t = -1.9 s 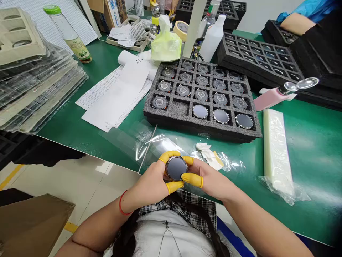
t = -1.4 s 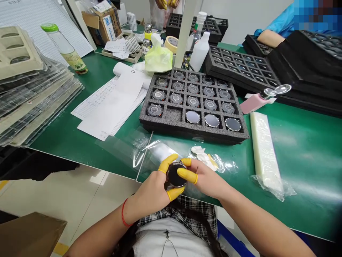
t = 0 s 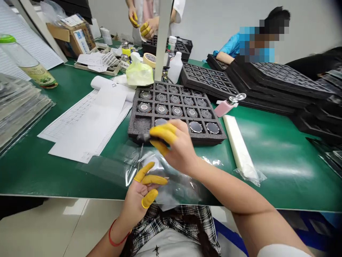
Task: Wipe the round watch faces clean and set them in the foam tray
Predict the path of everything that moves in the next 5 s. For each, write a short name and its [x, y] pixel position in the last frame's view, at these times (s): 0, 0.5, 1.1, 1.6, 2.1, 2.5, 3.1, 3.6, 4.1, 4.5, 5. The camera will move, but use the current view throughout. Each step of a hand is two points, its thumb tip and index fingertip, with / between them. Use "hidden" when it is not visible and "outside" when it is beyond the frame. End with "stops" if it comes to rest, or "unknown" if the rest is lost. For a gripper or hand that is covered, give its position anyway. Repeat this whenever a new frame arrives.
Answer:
round black smartwatch: [144, 137] [168, 186] [172, 185] [172, 190] [169, 183] [168, 186] [167, 184] [169, 183] [170, 183] [166, 179] [151, 176]
small white wiping cloth: [189, 157] [189, 157] [189, 157] [189, 157] [187, 156] [166, 175] [164, 181] [175, 191] [182, 170] [183, 153] [185, 153]
clear protective film sheet: [163, 178] [162, 162] [169, 165] [169, 166] [167, 162] [165, 161] [166, 161] [166, 161] [168, 161] [167, 162] [173, 187]
left hand: [157, 189]/[156, 165] [180, 201]/[175, 172] [179, 203]/[183, 180] [181, 206]/[184, 182] [178, 194]/[170, 173] [177, 195]/[171, 172] [177, 195]/[172, 172] [177, 196]/[173, 173] [179, 194]/[173, 173] [176, 188]/[164, 168] [168, 186]/[148, 162]
right hand: [152, 139]/[149, 135] [176, 187]/[166, 188] [175, 200]/[161, 203] [180, 206]/[169, 213] [190, 159]/[186, 157] [171, 185]/[162, 180] [171, 190]/[162, 185] [183, 193]/[175, 196] [187, 172]/[181, 177] [189, 160]/[183, 155] [180, 196]/[170, 173]

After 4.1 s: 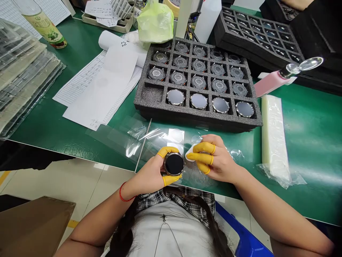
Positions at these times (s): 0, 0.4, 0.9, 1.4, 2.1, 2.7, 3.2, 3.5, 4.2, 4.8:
round black smartwatch: [174, 163] [170, 159] [151, 155] [166, 161] [168, 159] [167, 153] [177, 159] stops
small white wiping cloth: [190, 153] [195, 135] stops
clear protective film sheet: [175, 141] [174, 142] [176, 170] [183, 174] [184, 166] [184, 164] [187, 171] [186, 172] stops
left hand: [182, 177]/[179, 155] [180, 171]/[170, 147] [170, 168]/[149, 137] [180, 178]/[166, 146] [180, 172]/[170, 148] [178, 162]/[167, 143] [185, 169]/[181, 148] stops
right hand: [197, 157]/[187, 160] [201, 144]/[195, 137] [183, 180]/[176, 154] [188, 177]/[181, 150] [189, 170]/[184, 170] [203, 173]/[197, 179] [186, 153]/[189, 158] [183, 154]/[187, 156] stops

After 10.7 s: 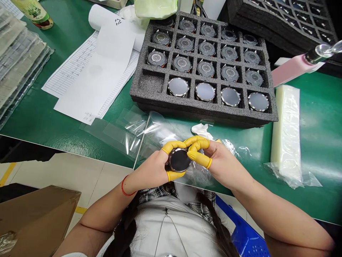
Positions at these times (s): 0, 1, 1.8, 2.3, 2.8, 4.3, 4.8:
round black smartwatch: [180, 160] [179, 160] [179, 160] [179, 160] [181, 163] [186, 164] [189, 163]
clear protective film sheet: [190, 175] [190, 175] [190, 176] [187, 182] [189, 182] [170, 140] [168, 139]
left hand: [185, 172]/[185, 148] [185, 171]/[185, 148] [185, 171]/[184, 148] [185, 172]/[184, 147] [184, 174]/[185, 150] [192, 178]/[186, 148] [189, 175]/[187, 149]
right hand: [184, 155]/[191, 158] [185, 153]/[192, 158] [184, 153]/[190, 158] [174, 163]/[177, 154] [183, 147]/[191, 163] [184, 183]/[179, 164] [182, 174]/[181, 163]

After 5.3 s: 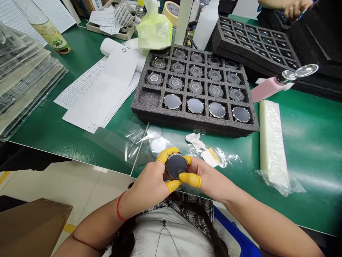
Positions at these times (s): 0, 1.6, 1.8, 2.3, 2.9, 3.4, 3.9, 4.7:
round black smartwatch: [176, 166] [179, 170] [178, 167] [150, 98] stops
round black smartwatch: [154, 79] [154, 79] [154, 79] [154, 79] [154, 76] [148, 179] [169, 185] [165, 159]
clear protective film sheet: [162, 144] [161, 151] [157, 150] [112, 195] [108, 204] [153, 159] [166, 164] [170, 170]
left hand: [180, 180]/[178, 153] [180, 177]/[178, 153] [177, 183]/[175, 158] [98, 241]/[113, 229] [87, 204]/[106, 205] [162, 205]/[163, 158] [186, 203]/[187, 173] [173, 171]/[167, 148]
right hand: [174, 180]/[168, 172] [179, 158]/[181, 169] [174, 157]/[173, 156] [152, 94]/[148, 91] [152, 78]/[156, 73] [165, 190]/[144, 197] [175, 194]/[156, 191] [193, 143]/[183, 140]

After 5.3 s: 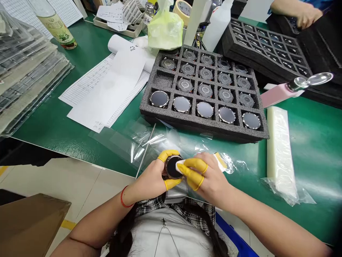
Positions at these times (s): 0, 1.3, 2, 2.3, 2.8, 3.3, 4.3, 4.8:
round black smartwatch: [175, 166] [175, 167] [162, 158] [159, 159] [175, 170] [175, 167] [179, 172] [180, 172]
small white wiping cloth: [180, 166] [184, 161] [209, 145] stops
clear protective film sheet: [179, 184] [180, 185] [178, 177] [181, 178] [188, 178] [186, 175] [176, 151] [176, 152]
left hand: [182, 180]/[179, 155] [183, 180]/[179, 156] [177, 171]/[160, 144] [176, 176]/[158, 146] [187, 187]/[176, 156] [188, 182]/[178, 155] [187, 183]/[184, 159] [185, 183]/[184, 160]
right hand: [185, 173]/[173, 170] [190, 169]/[181, 167] [191, 188]/[185, 169] [193, 185]/[186, 168] [197, 182]/[193, 178] [196, 178]/[188, 181] [190, 169]/[194, 176] [188, 172]/[192, 175]

